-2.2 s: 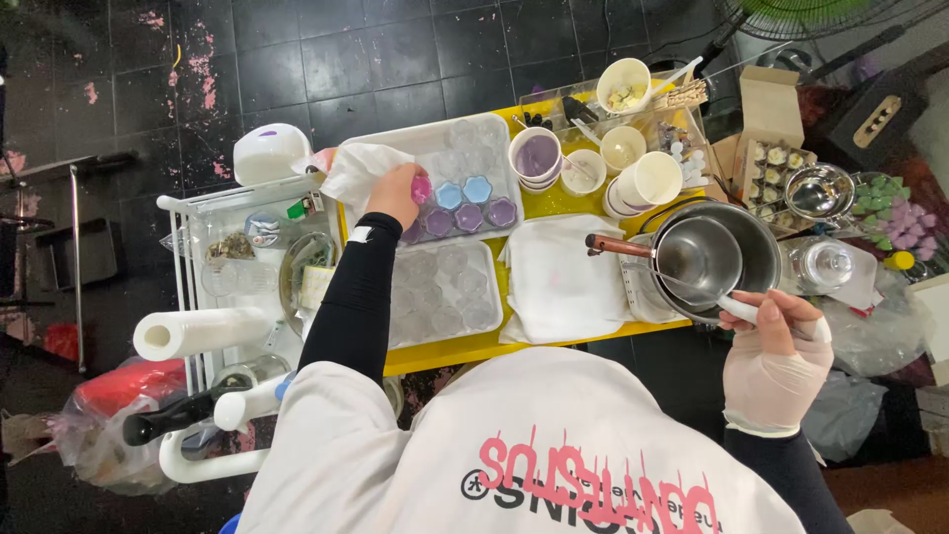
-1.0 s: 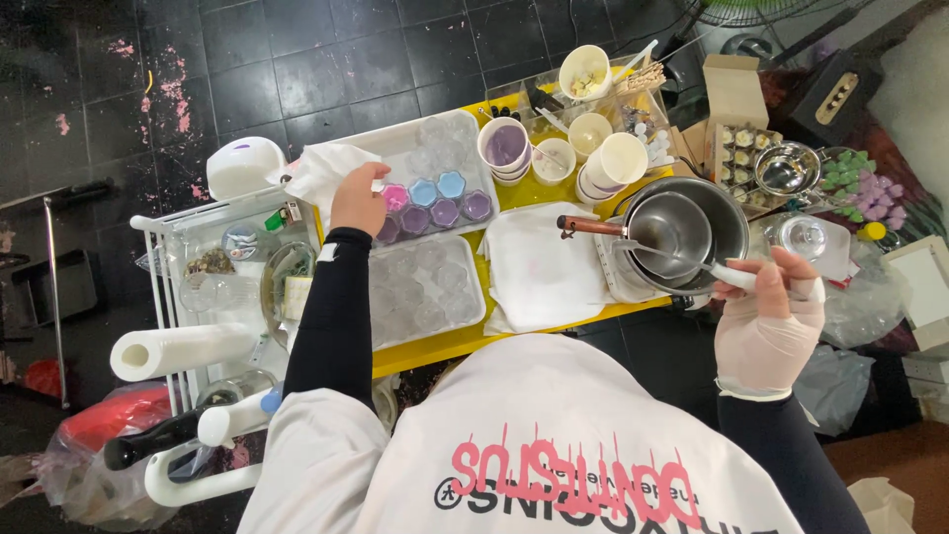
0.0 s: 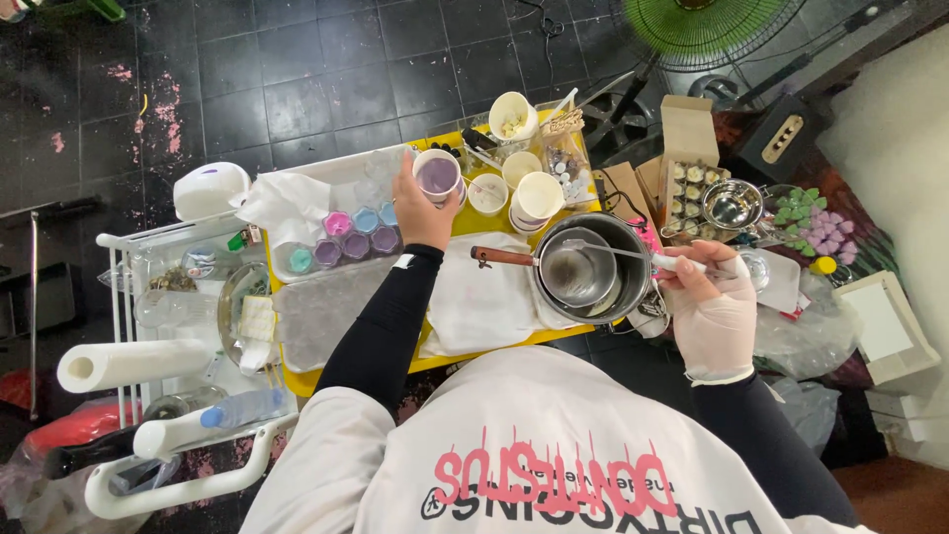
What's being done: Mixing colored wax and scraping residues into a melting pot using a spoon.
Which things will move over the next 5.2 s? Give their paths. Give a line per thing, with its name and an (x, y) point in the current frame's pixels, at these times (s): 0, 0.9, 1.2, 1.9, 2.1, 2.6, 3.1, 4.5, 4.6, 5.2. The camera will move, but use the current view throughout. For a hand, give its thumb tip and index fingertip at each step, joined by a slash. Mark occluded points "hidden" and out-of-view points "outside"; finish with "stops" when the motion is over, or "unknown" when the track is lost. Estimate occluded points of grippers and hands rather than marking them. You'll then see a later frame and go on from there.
metal spoon with white handle: (647, 258) (641, 251) (640, 253) (632, 265) (632, 263) (626, 262) stops
paper cup with purple wax: (436, 175) (489, 269) (500, 287) (493, 307) (496, 303) (484, 308) (489, 316) (494, 322) (492, 319) (492, 304)
left hand: (455, 192)/(404, 153) (506, 284)/(469, 245) (521, 311)/(473, 260) (428, 270)/(493, 272) (433, 270)/(485, 265) (433, 268)/(490, 276) (455, 271)/(488, 281) (472, 275)/(505, 294) (470, 272)/(503, 288) (467, 270)/(499, 276)
right hand: (689, 264)/(699, 246) (686, 255)/(696, 234) (686, 257)/(695, 236) (673, 267)/(682, 246) (671, 266)/(679, 247) (664, 261)/(672, 246) stops

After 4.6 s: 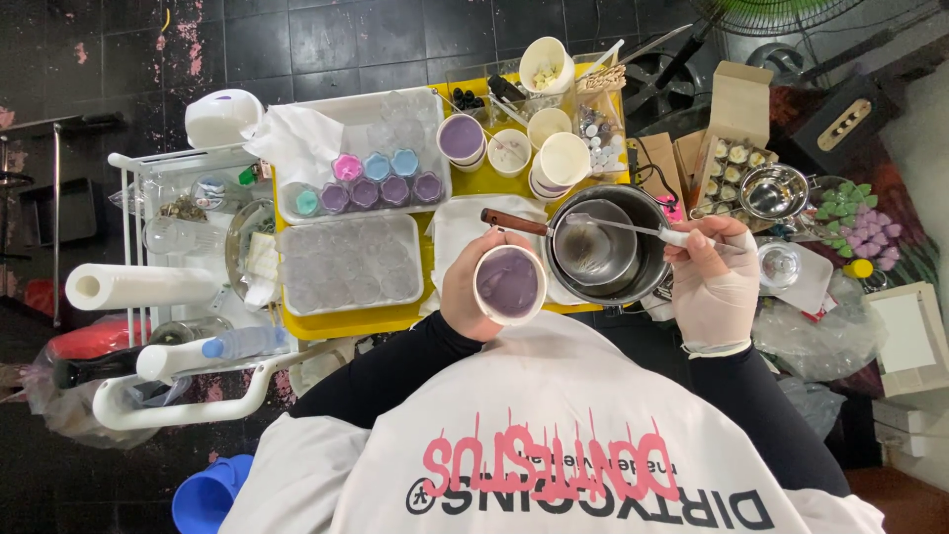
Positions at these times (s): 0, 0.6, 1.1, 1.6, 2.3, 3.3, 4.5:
metal spoon with white handle: (658, 233) (662, 233) (691, 274) (589, 285) (594, 299) (591, 302) (662, 236)
paper cup with purple wax: (509, 283) (511, 268) (530, 260) (528, 256) (522, 266) (517, 269) (506, 268)
left hand: (492, 231)/(524, 251) (489, 229)/(522, 238) (500, 236)/(532, 226) (497, 222)/(524, 222) (491, 227)/(526, 223) (477, 218)/(513, 228) (461, 233)/(506, 223)
right hand: (700, 237)/(710, 222) (705, 236)/(715, 221) (750, 299)/(773, 282) (621, 330)/(621, 334) (637, 337)/(654, 345) (631, 355)/(641, 361) (694, 223)/(710, 209)

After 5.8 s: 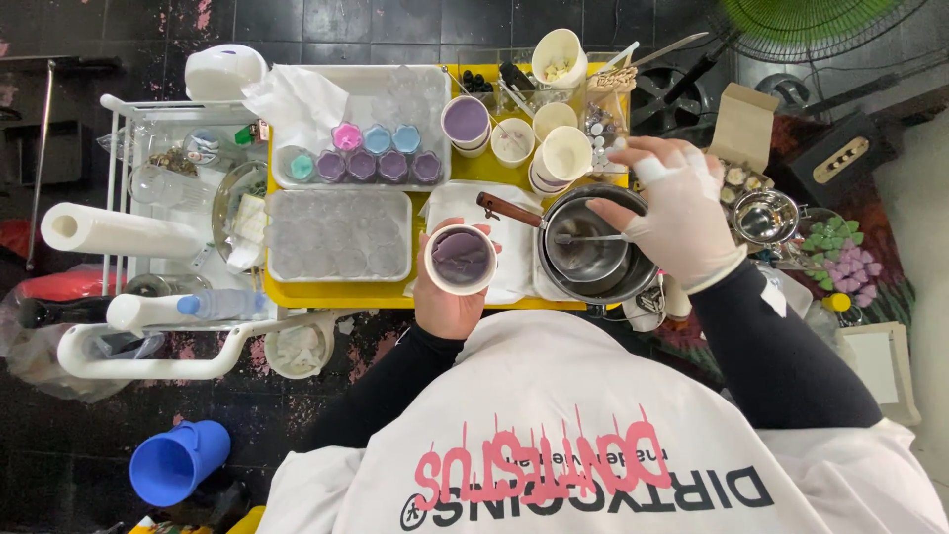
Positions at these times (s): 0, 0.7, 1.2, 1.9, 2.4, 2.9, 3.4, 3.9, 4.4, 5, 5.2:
paper cup with purple wax: (460, 260) (491, 263) (503, 265) (378, 262) (433, 234) (498, 223) (498, 220) (499, 217) (506, 218) (516, 223) (518, 226)
white paper cup with pale interior: (566, 153) (566, 153) (566, 153) (556, 153) (562, 197) (551, 268) (544, 261) (542, 260) (543, 262) stops
left hand: (424, 238)/(460, 223) (446, 215)/(500, 218) (475, 212)/(524, 231) (347, 231)/(385, 225) (385, 196)/(431, 193) (445, 186)/(488, 179) (445, 189)/(485, 175) (448, 188)/(488, 174) (461, 198)/(495, 177) (477, 204)/(509, 182) (480, 207)/(512, 183)
right hand: (594, 211)/(615, 157) (530, 318)/(514, 220) (603, 231)/(612, 173) (549, 196)/(575, 126) (551, 237)/(551, 156) (537, 313)/(567, 215) (525, 301)/(564, 207) (521, 304)/(560, 209) (525, 303)/(564, 228) (530, 305)/(544, 236) (531, 306)/(556, 241)

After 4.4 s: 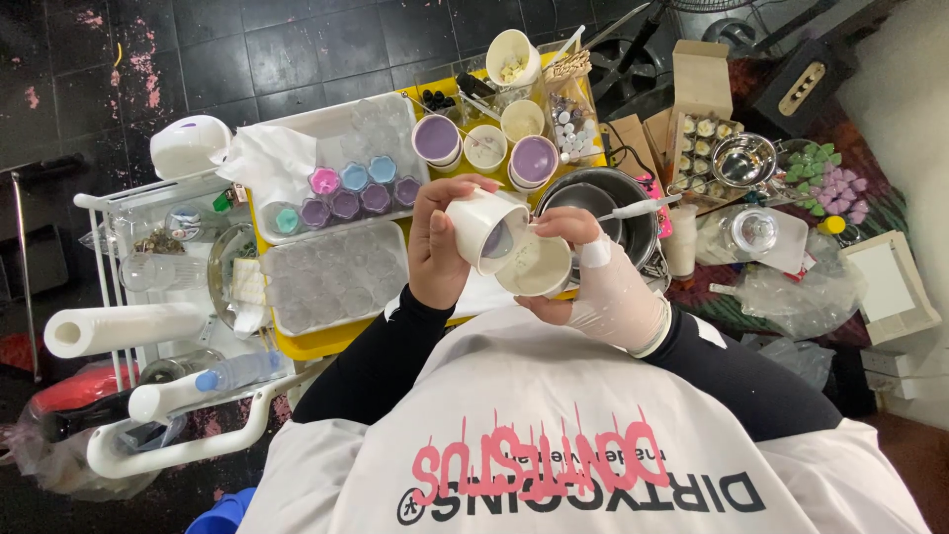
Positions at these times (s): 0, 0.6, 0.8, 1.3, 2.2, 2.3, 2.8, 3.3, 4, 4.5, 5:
paper cup with purple wax: (486, 227) (497, 231) (500, 233) (502, 234) (505, 233) (506, 233) (509, 236) (512, 240) (516, 243) (488, 234) (427, 271)
white paper cup with pale interior: (532, 261) (535, 264) (540, 264) (543, 264) (544, 263) (544, 263) (544, 265) (545, 265) (547, 267) (546, 268) (560, 276)
left hand: (438, 219)/(467, 190) (454, 221)/(481, 192) (458, 224)/(484, 192) (464, 224)/(487, 192) (466, 227)/(490, 194) (469, 228)/(492, 194) (473, 231)/(496, 197) (477, 235)/(500, 198) (483, 240)/(507, 204) (430, 225)/(476, 189) (389, 319)/(431, 231)
right hand: (524, 304)/(543, 225) (530, 304)/(526, 236) (531, 305)/(539, 239) (530, 302)/(568, 246) (531, 301)/(575, 246) (531, 302)/(577, 246) (530, 304)/(576, 246) (529, 303)/(575, 245) (531, 305)/(576, 247) (536, 307)/(582, 247) (556, 314)/(601, 265)

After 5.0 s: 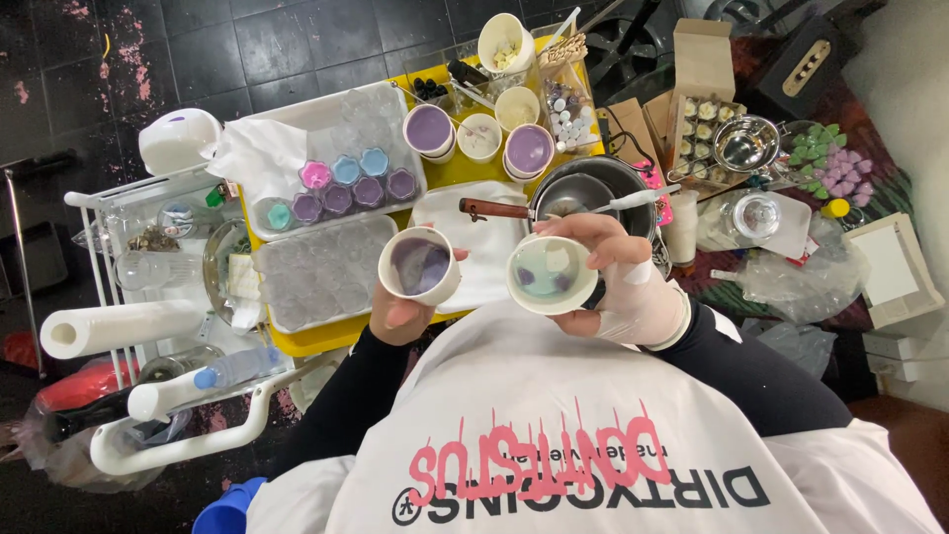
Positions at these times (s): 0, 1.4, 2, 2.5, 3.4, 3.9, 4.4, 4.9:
paper cup with purple wax: (418, 267) (471, 254) stops
white paper cup with pale interior: (552, 273) (504, 277) (493, 281) (491, 293) (490, 289) (436, 268) (412, 264) (426, 267)
left hand: (380, 317)/(423, 227) (429, 255)/(474, 225) (441, 255)/(492, 230) (456, 264)/(499, 243) (464, 263)/(487, 235) (394, 254)/(432, 232) (366, 252)/(401, 229) (389, 258)/(416, 229)
right hand: (549, 311)/(594, 261) (515, 315)/(530, 265) (505, 318)/(514, 279) (484, 306)/(488, 284) (480, 290)/(476, 258) (491, 261)/(507, 250) (481, 261)/(476, 250) (443, 273)/(446, 260)

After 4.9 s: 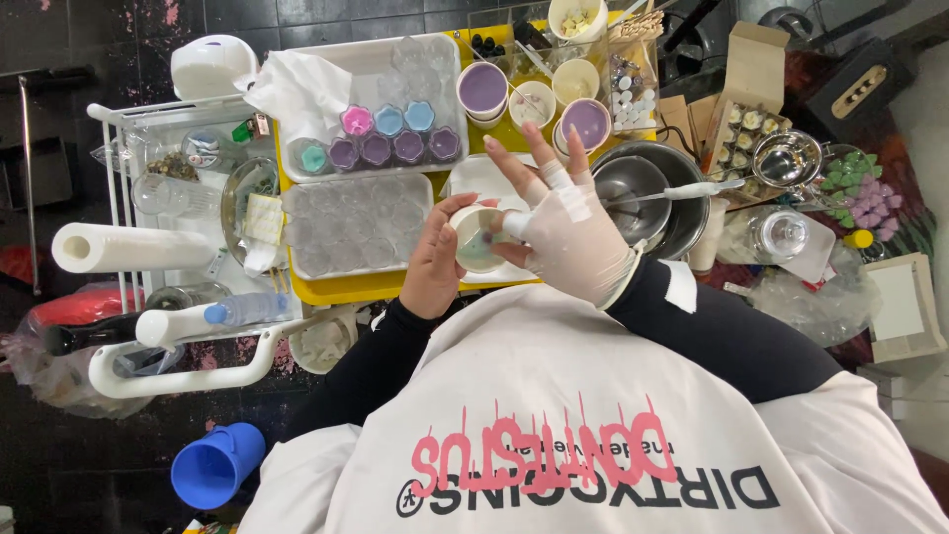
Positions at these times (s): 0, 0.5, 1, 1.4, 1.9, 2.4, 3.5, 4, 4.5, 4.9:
white paper cup with pale interior: (479, 239) (481, 242) (482, 238) (450, 228) (466, 234) (558, 234) (745, 250) (737, 238) (721, 232) (723, 228)
left hand: (446, 224)/(472, 199) (462, 234)/(477, 203) (460, 230)/(476, 200) (423, 219)/(438, 194) (432, 222)/(453, 196) (515, 196)/(557, 184) (547, 190)/(579, 179) (538, 185)/(571, 173) (526, 189)/(559, 184) (523, 194)/(554, 188)
right hand: (498, 247)/(505, 233) (494, 245)/(506, 227) (510, 239)/(511, 221) (528, 238)/(533, 231) (541, 232)/(543, 222) (615, 277)/(634, 228) (716, 277)/(776, 213) (705, 271)/(749, 203) (696, 263)/(718, 198) (692, 263)/(726, 199)

